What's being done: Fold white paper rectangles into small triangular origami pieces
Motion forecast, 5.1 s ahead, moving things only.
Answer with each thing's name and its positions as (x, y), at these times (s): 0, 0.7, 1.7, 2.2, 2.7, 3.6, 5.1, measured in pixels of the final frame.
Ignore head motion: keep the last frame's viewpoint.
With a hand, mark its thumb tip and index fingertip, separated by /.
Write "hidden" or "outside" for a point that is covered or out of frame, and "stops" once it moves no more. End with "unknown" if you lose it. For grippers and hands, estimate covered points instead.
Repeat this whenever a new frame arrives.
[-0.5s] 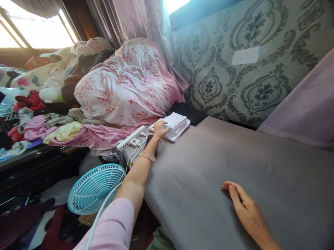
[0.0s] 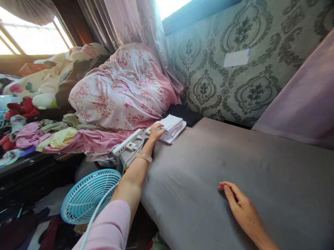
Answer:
white paper sheet: (170, 122) (202, 138) (237, 192) (237, 184) (236, 185) (236, 184) (243, 179)
left hand: (163, 129)/(164, 127) (203, 156)/(207, 156) (218, 190)/(226, 194) (224, 186)/(220, 187) (224, 183)/(218, 185) (223, 182)/(216, 184) (234, 181)/(232, 183)
right hand: (224, 187)/(219, 186) (236, 184)/(232, 182) (259, 206)/(240, 197) (248, 193)/(248, 199) (248, 193)/(254, 206) (249, 193)/(255, 205) (278, 194)/(269, 191)

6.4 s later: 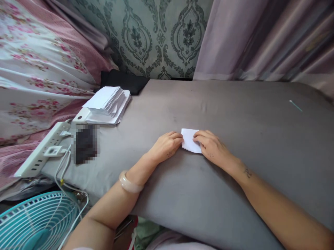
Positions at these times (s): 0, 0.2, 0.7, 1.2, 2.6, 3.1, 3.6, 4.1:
white paper sheet: (191, 140) (191, 137) (192, 134) (191, 135) (191, 134) (190, 135) (189, 134) (190, 130)
left hand: (182, 143)/(185, 143) (181, 141)/(184, 142) (184, 136)/(183, 140) (184, 134)/(180, 139) (182, 147)/(187, 141) (174, 148)/(184, 144) (183, 138)/(180, 134) (183, 139)/(185, 139)
right hand: (203, 141)/(192, 142) (207, 146)/(192, 143) (198, 135)/(199, 142) (196, 133)/(199, 140) (187, 147)/(183, 138) (186, 150)/(191, 139) (194, 140)/(197, 138) (198, 135)/(194, 134)

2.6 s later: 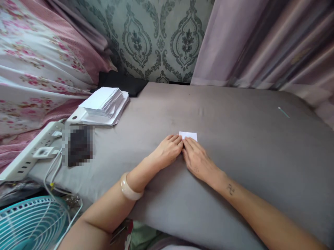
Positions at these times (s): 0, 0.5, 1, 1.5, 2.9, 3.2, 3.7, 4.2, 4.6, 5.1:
left hand: (180, 150)/(184, 144) (172, 150)/(182, 146) (181, 141)/(178, 137) (181, 142)/(183, 142) (178, 140)/(179, 141) (179, 139)/(178, 140) (179, 138)/(178, 140) (179, 138)/(177, 141) (179, 138)/(186, 140) (178, 138)/(177, 126)
right hand: (185, 149)/(181, 140) (184, 152)/(189, 142) (192, 143)/(194, 141) (196, 138)/(191, 137) (191, 141)/(191, 144) (189, 140)/(192, 144) (190, 139)/(192, 144) (190, 138)/(193, 144) (191, 139)/(194, 139) (180, 150)/(182, 141)

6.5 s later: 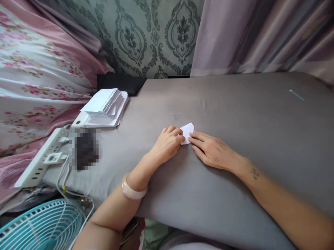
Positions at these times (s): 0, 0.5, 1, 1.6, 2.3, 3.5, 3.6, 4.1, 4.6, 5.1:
left hand: (180, 141)/(185, 142) (185, 137)/(183, 138) (182, 136)/(183, 131) (183, 135)/(187, 133) (184, 135)/(186, 133) (175, 133)/(175, 132) (174, 132)/(175, 132) (177, 128)/(178, 129) (178, 129)/(180, 126) (178, 131)/(181, 129)
right hand: (195, 146)/(187, 140) (199, 145)/(189, 143) (199, 144)/(189, 144) (199, 144)/(189, 144) (195, 144)/(190, 145) (187, 137)/(184, 137) (186, 138)/(184, 138) (187, 136)/(186, 126) (187, 136)/(186, 126) (187, 136)/(188, 129)

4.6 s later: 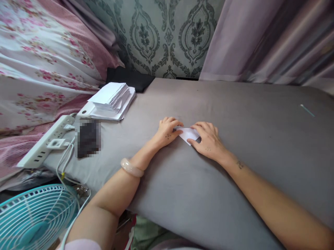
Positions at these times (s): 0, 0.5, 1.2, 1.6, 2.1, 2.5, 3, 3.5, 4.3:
left hand: (181, 131)/(183, 127) (181, 132)/(183, 131) (182, 133)/(184, 135) (180, 134)/(184, 137) (180, 144)/(180, 143) (184, 133)/(178, 138) (184, 136)/(182, 135) (187, 132)/(185, 130) (183, 134)/(182, 136)
right hand: (189, 139)/(190, 129) (189, 139)/(191, 132) (195, 133)/(190, 135) (198, 136)/(189, 137) (190, 143)/(187, 135) (198, 136)/(199, 140) (199, 136)/(196, 123) (199, 135)/(195, 131) (200, 134)/(196, 137)

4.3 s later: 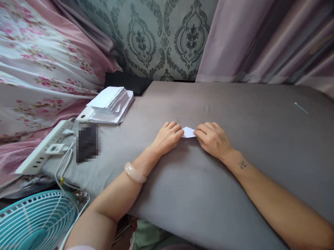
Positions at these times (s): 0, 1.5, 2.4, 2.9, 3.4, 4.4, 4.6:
white paper sheet: (188, 132) (186, 132) (188, 132) (184, 133) (185, 133) (196, 128) (198, 131)
left hand: (181, 135)/(181, 137) (177, 133)/(174, 137) (183, 139)/(188, 137) (178, 145)/(177, 143) (173, 145)/(176, 144) (191, 129)/(191, 131) (197, 127)/(196, 131)
right hand: (198, 134)/(194, 137) (196, 133)/(199, 139) (194, 135)/(188, 133) (184, 145)/(181, 136) (189, 144)/(189, 136) (208, 129)/(206, 126) (206, 131)/(208, 125)

